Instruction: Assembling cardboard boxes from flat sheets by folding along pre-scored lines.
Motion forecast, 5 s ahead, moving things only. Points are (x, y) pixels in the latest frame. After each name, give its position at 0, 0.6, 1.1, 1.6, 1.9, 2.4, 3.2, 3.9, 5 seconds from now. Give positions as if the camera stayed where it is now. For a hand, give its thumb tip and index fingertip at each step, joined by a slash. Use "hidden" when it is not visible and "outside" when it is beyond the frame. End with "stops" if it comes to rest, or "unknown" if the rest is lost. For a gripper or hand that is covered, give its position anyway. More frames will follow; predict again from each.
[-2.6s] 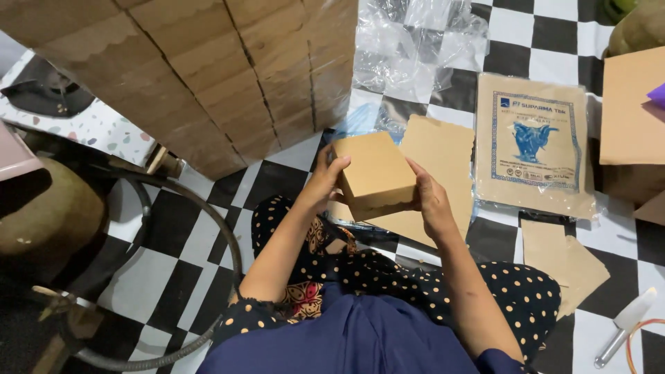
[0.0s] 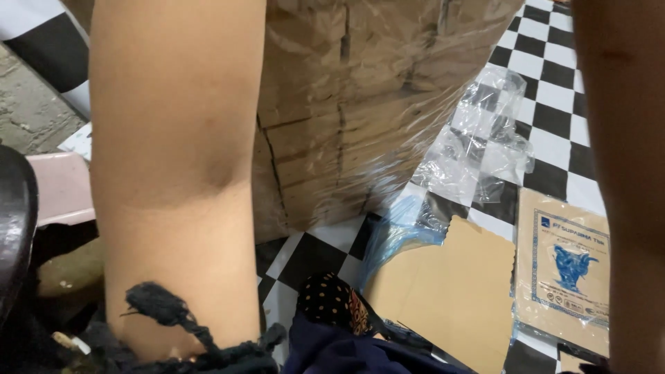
brown die-cut cardboard box blank: (465, 291) (465, 291) (465, 291) (465, 291) (471, 304) (472, 303) (490, 297) (484, 300) (470, 295)
brown die-cut cardboard box blank: hidden hidden hidden hidden hidden hidden (479, 294) (476, 298) (506, 288)
left hand: (329, 112)/(331, 76) (380, 163)/(391, 108) (454, 303)/(468, 264) (417, 357)/(423, 328) (417, 326)/(410, 293) (409, 306)/(400, 290) (457, 337)/(444, 298) (428, 328)/(426, 313) (415, 308)/(415, 304)

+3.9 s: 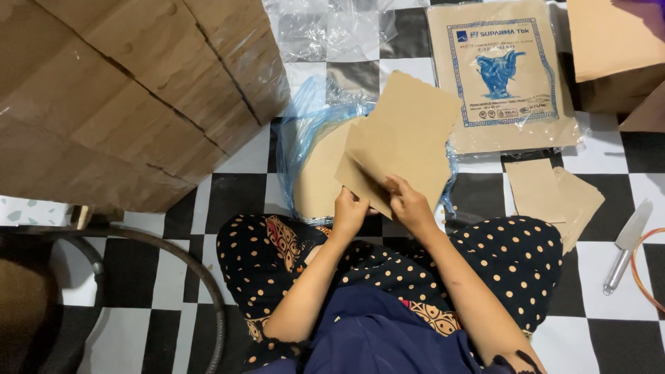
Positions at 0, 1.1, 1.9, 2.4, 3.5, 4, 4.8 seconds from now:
brown die-cut cardboard box blank: (405, 149) (436, 125) stops
left hand: (365, 201)/(360, 188) (350, 188)/(349, 185) (387, 200)/(388, 183) (387, 190)/(387, 170) (369, 185)/(382, 172) (385, 195)/(386, 188) (393, 195)/(403, 191)
right hand: (393, 199)/(388, 177) (426, 193)/(420, 185) (427, 184)/(432, 176) (405, 208)/(396, 183) (439, 193)/(427, 173) (454, 185)/(460, 169) (436, 188)/(439, 169)

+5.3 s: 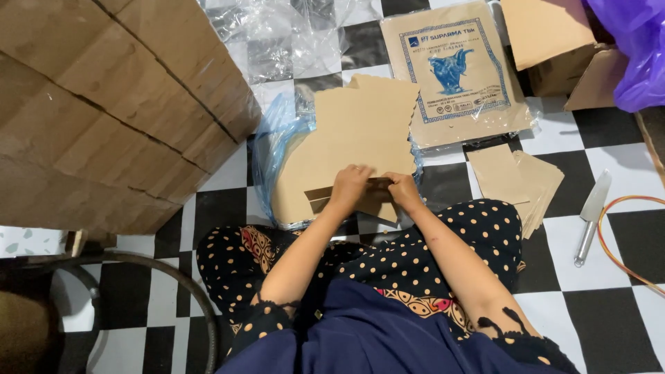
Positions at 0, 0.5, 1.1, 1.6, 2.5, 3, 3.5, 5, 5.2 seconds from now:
left hand: (365, 180)/(370, 174) (315, 192)/(317, 186) (341, 203)/(352, 188) (337, 192)/(343, 180) (363, 203)/(365, 206) (363, 204)/(366, 205) (355, 196)/(359, 197) (341, 176)/(341, 173) (341, 182)/(338, 184)
right hand: (390, 187)/(376, 179) (391, 191)/(380, 180) (392, 191)/(379, 183) (387, 189)/(379, 185) (400, 180)/(400, 166) (373, 185)/(363, 170) (365, 190)/(366, 180) (357, 198)/(354, 197) (358, 202)/(355, 197)

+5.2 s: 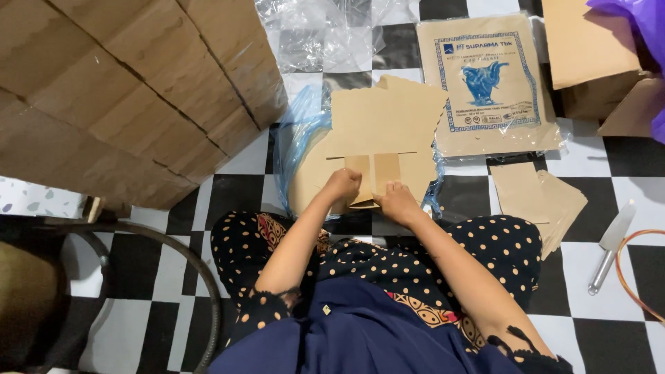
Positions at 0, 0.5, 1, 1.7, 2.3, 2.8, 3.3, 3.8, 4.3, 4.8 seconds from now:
left hand: (361, 181)/(358, 182) (366, 191)/(368, 166) (358, 184)/(351, 176) (364, 189)/(366, 165) (394, 199)/(392, 167) (390, 199)/(389, 169) (380, 179)/(379, 165) (343, 161)/(325, 146) (369, 167)/(360, 155) (365, 162)/(359, 143)
right hand: (376, 203)/(373, 198) (396, 203)/(385, 191) (386, 189)/(401, 172) (386, 185)/(387, 167) (413, 153)/(430, 140) (383, 154)/(390, 143) (381, 162)/(389, 146) (382, 168)/(393, 151) (382, 167)/(391, 151) (386, 159)/(390, 143)

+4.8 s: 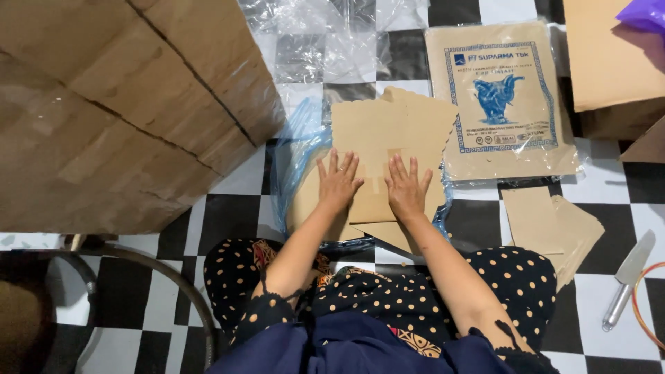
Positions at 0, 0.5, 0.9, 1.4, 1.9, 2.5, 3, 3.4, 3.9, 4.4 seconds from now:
brown die-cut cardboard box blank: (372, 162) (372, 165) (374, 163) (376, 160) (373, 150) (374, 151) (374, 153) (372, 149) stops
left hand: (363, 180)/(357, 159) (365, 243)/(364, 199) (359, 217)/(357, 203) (346, 186)/(350, 173) (355, 173)/(344, 160) (342, 177)/(345, 180) (354, 172)/(346, 153) (352, 161)/(345, 151) (355, 170)/(341, 165) (357, 177)/(345, 167)
right hand: (385, 177)/(390, 160) (393, 185)/(388, 175) (408, 205)/(392, 180) (394, 184)/(397, 175) (393, 171)/(402, 162) (387, 174)/(413, 133) (389, 157)/(394, 150) (387, 164)/(395, 151) (387, 179)/(407, 140) (397, 173)/(396, 151)

